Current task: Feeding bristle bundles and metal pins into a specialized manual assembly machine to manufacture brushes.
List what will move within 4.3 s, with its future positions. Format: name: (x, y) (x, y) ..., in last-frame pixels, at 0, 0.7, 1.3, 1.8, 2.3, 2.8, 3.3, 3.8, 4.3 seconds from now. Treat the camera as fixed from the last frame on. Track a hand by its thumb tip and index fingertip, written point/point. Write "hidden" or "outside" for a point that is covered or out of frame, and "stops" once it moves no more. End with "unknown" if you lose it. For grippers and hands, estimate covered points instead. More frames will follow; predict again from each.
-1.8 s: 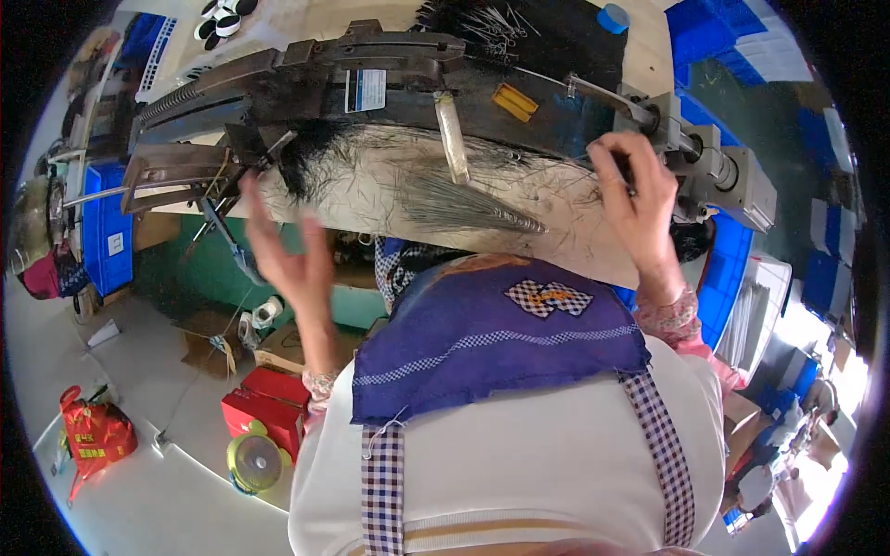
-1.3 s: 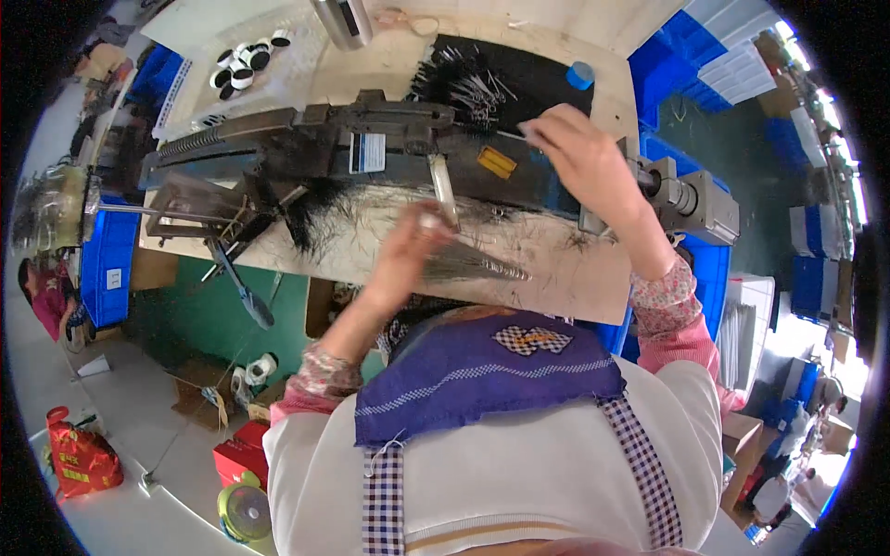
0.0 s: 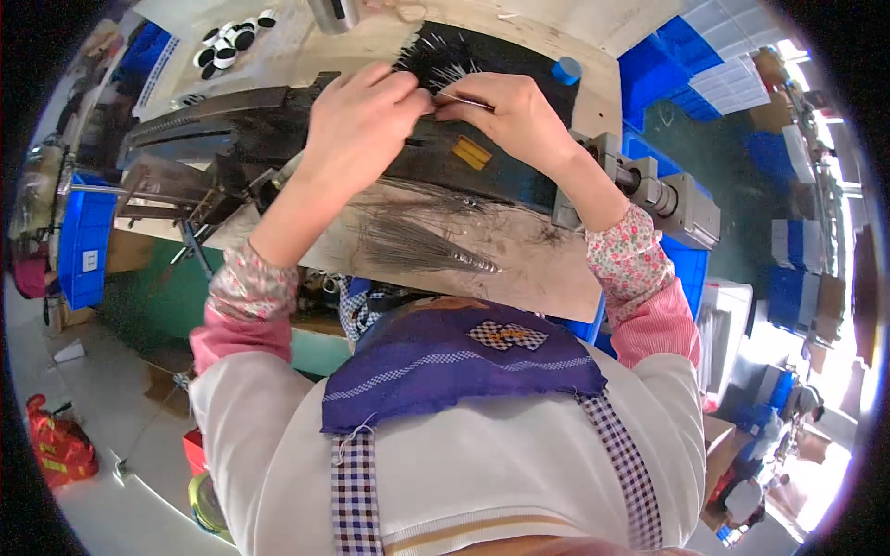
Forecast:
yellow slotted bristle holder: (471, 153) (471, 153) (488, 183) (540, 223) (461, 114) (445, 113) (445, 121) (445, 112) (439, 109)
small flat metal plate: (467, 101) (420, 107) hidden hidden (487, 97) (502, 51) (447, 109) (454, 99) (448, 100)
silver clamp lever: (288, 170) (393, 164) (404, 171) stops
left hand: (405, 112)/(415, 103) (424, 172)/(417, 171) (273, 193)/(289, 195) (473, 120)/(480, 143) (451, 115)/(466, 134) (389, 95)/(470, 109) (381, 116)/(453, 111) (385, 106)/(453, 109) (370, 110)/(441, 106)
right hand: (447, 111)/(445, 99) (426, 110)/(426, 101) (488, 174)/(505, 168) (544, 213)/(547, 204) (472, 112)/(466, 106) (505, 69)/(503, 44) (470, 111)/(464, 103) (487, 106)/(478, 99) (473, 111)/(465, 102)

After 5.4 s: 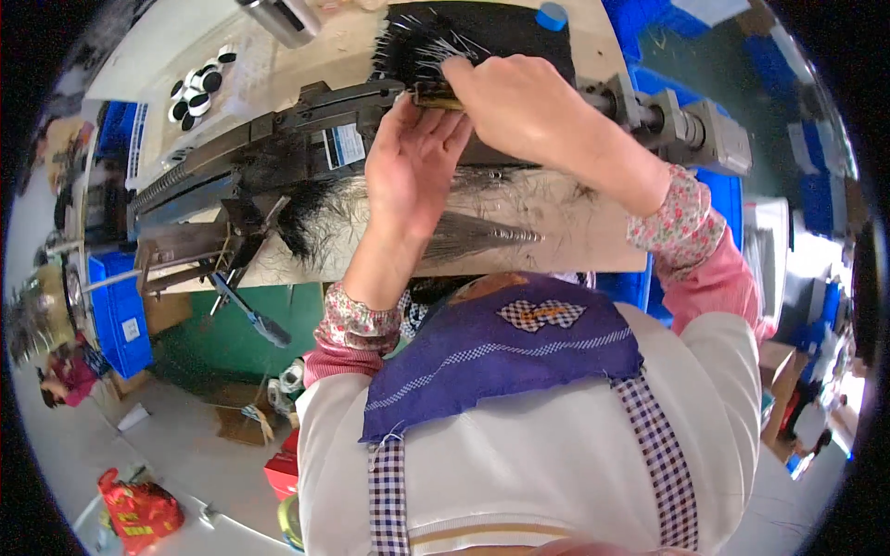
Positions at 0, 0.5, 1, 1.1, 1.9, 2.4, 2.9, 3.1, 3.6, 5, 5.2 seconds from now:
yellow slotted bristle holder: (437, 96) (507, 158) (507, 158) (507, 158) (507, 158) (507, 158) (507, 158) (507, 158) (507, 158) (549, 175) (579, 131)
small flat metal plate: hidden hidden hidden hidden (476, 105) (471, 100) (512, 99) (470, 89) (433, 87) (565, 156) (602, 106)
silver clamp lever: (423, 162) (423, 162) (423, 162) (423, 162) (429, 165) (304, 181) (304, 181) (304, 181) (315, 168) (410, 165) (410, 165)
blue-handled feeder lever: (270, 329) (270, 329) (241, 337) (273, 315) stops
thin folded wire pin: hidden hidden (518, 197) (532, 187) (439, 111) hidden hidden hidden (408, 93) (483, 91) (483, 91)
left hand: (401, 97)/(434, 92) (450, 194)/(480, 158) (262, 337)/(229, 345) (265, 313)/(230, 313) (457, 189)/(469, 193) (311, 229)/(335, 223) (515, 122)/(498, 129) (431, 113)/(426, 110) (306, 135)/(340, 151) (276, 207)/(298, 208) (337, 170)/(363, 173)
right hand: (480, 98)/(469, 79) (504, 206)/(502, 197) (523, 219)/(527, 189) (542, 214)/(548, 179) (508, 114)/(498, 103) (499, 105)/(496, 97) (523, 116)/(527, 98) (479, 96)/(473, 84) (423, 98)/(422, 89) (546, 163)/(554, 155) (567, 114)/(558, 112)

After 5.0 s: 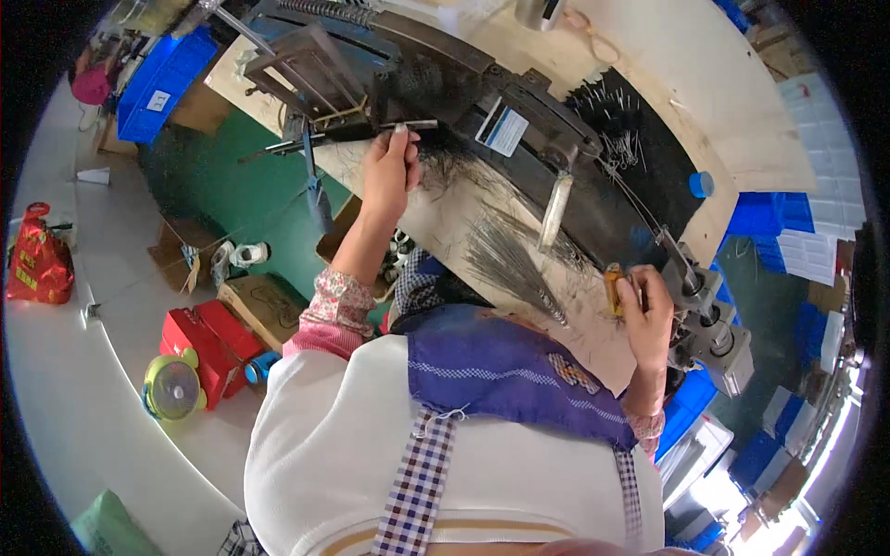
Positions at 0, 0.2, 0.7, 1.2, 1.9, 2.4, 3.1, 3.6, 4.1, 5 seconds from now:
yellow slotted bristle holder: (613, 291) (662, 282) (689, 283) (623, 190) (600, 163) (613, 173) (614, 176) (614, 166) (617, 196) (614, 227)
small flat metal plate: (638, 289) (692, 282) (727, 284) (651, 168) (599, 179) (618, 171) (618, 168) hidden hidden (720, 312)
blue-handled feeder lever: (320, 206) (320, 206) (320, 206) (320, 206) (320, 206) (320, 206) (320, 206) (320, 206) (320, 206) (258, 200)
left hand: (399, 125)/(414, 142) (511, 159)/(519, 178) (620, 189)/(619, 210) (607, 177)/(611, 197) (570, 146)/(624, 179) (574, 140)/(624, 173) (571, 141)/(620, 171) (566, 139)/(596, 180) (597, 181)/(608, 187) (273, 205)/(230, 188)
right hand: (623, 283)/(631, 282) (668, 268)/(663, 260) (712, 270)/(704, 260) (636, 185)/(627, 171) (621, 206)/(621, 175) (637, 193)/(633, 177) (632, 186)/(627, 170) (626, 207)/(634, 188) (593, 284)/(601, 261) (701, 288)/(699, 282)

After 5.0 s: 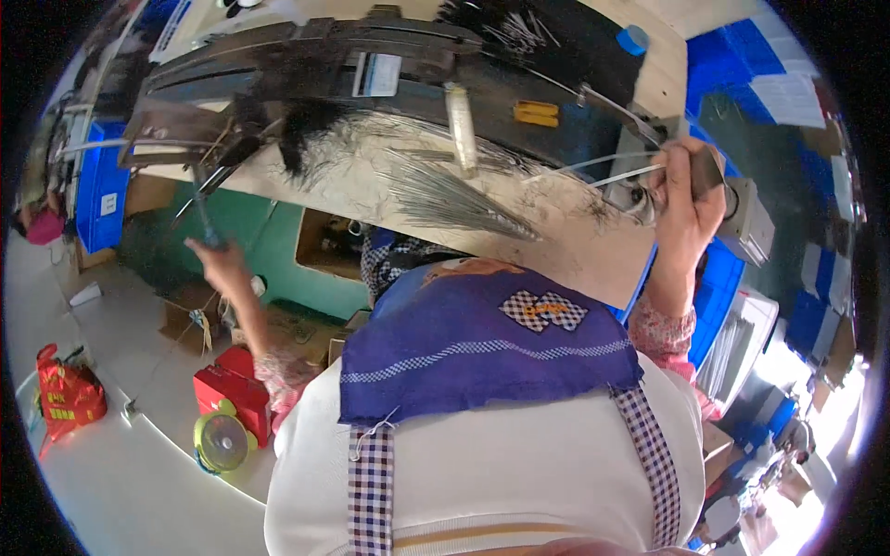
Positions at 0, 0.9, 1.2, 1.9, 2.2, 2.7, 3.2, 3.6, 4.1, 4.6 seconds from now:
yellow slotted bristle holder: (537, 113) (537, 113) (537, 113) (537, 113) (537, 113) (537, 113) (536, 113) (563, 176) (590, 205) (603, 64)
small flat metal plate: (705, 171) (585, 129) (544, 121) (561, 72) (528, 51) (487, 57) (548, 117) (587, 167) (622, 189) (588, 120)
silver clamp lever: (460, 128) (469, 79) (352, 87) (340, 94) (340, 94) (414, 109) (445, 120) stops
blue-handled feeder lever: (213, 239) (243, 227) stops
thin folded wire pin: (598, 164) hidden hidden hidden (481, 42) (505, 56) (528, 70) stops
left hand: (229, 237)/(187, 240) (516, 108)/(519, 123) (279, 96)/(287, 88) (523, 83)/(509, 80) (437, 36)/(467, 19) (425, 75)/(464, 89) (277, 125)/(308, 134) (332, 101)/(358, 113) (543, 75)/(544, 103) (513, 68)/(524, 91)
right hand: (669, 148)/(665, 142) (584, 96)/(563, 71) (564, 124)/(557, 112) (560, 89)/(561, 72) (512, 59)/(508, 41) (481, 63)/(484, 54) (554, 117)/(549, 96) (568, 164)/(588, 161) (595, 196)/(602, 186) (621, 66)/(615, 45)

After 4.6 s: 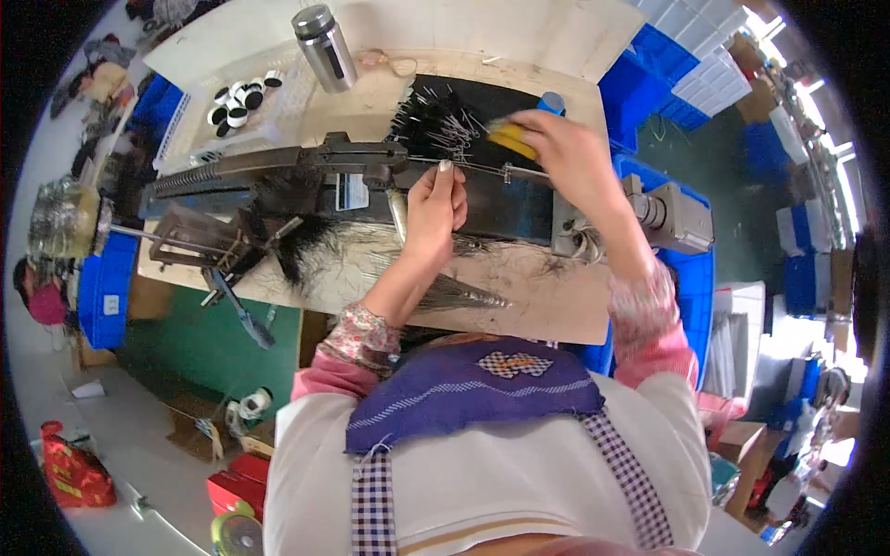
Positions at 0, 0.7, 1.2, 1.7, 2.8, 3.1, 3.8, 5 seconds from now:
yellow slotted bristle holder: (512, 139) (459, 166) (436, 164) (435, 160) (435, 160) (422, 158) (467, 202) (467, 202)
small flat metal plate: (513, 189) (462, 138) (439, 147) (445, 151) (431, 122) hidden hidden (522, 175)
left hand: (448, 165)/(460, 181) (436, 156)/(482, 163) (378, 166)/(443, 154) (381, 165)/(440, 156) (371, 162)/(431, 161) (367, 158)/(423, 167) (450, 228)/(468, 212) (392, 253)/(403, 250)
right hand: (525, 135)/(517, 120) (458, 151)/(452, 154) (458, 154)/(450, 138) (464, 158)/(464, 151) (443, 133)/(447, 119) (448, 175)/(454, 166) (479, 270)/(480, 259) (526, 156)/(522, 154)

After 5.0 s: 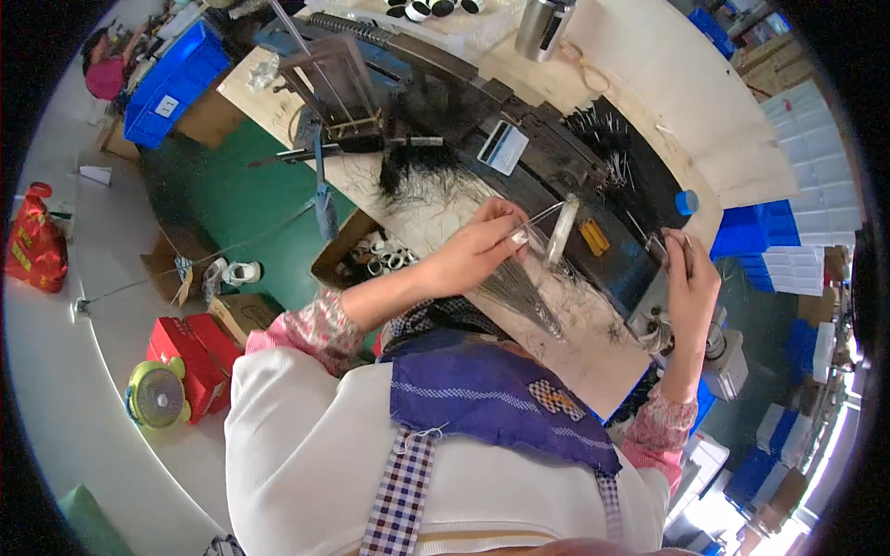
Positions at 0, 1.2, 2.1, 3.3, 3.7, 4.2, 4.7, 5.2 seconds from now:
yellow slotted bristle holder: (594, 236) (594, 236) (594, 236) (646, 308) (648, 197) (614, 205) (607, 201) (595, 189)
small flat metal plate: (658, 250) (629, 214) hidden (675, 324) (662, 265) (637, 197) (642, 184) (641, 184)
silver clamp lever: (562, 231) (562, 231) (540, 208) (551, 211) (551, 211) (551, 211) (551, 211) hidden
thin folded wire pin: (638, 227) hidden hidden (612, 191) stops
left hand: (524, 238)/(527, 240) (605, 209)/(602, 206) (556, 221)/(548, 201) (614, 227)/(608, 244) (598, 184)/(600, 206) (603, 195)/(606, 214) (600, 192)/(605, 218) (564, 146)/(615, 190)
right hand: (672, 240)/(668, 235) (627, 222)/(638, 216) (581, 179)/(587, 172) (667, 307)/(673, 309) (670, 211)/(672, 195) (624, 205)/(618, 197) (625, 196)/(615, 190) (647, 207)/(650, 174)

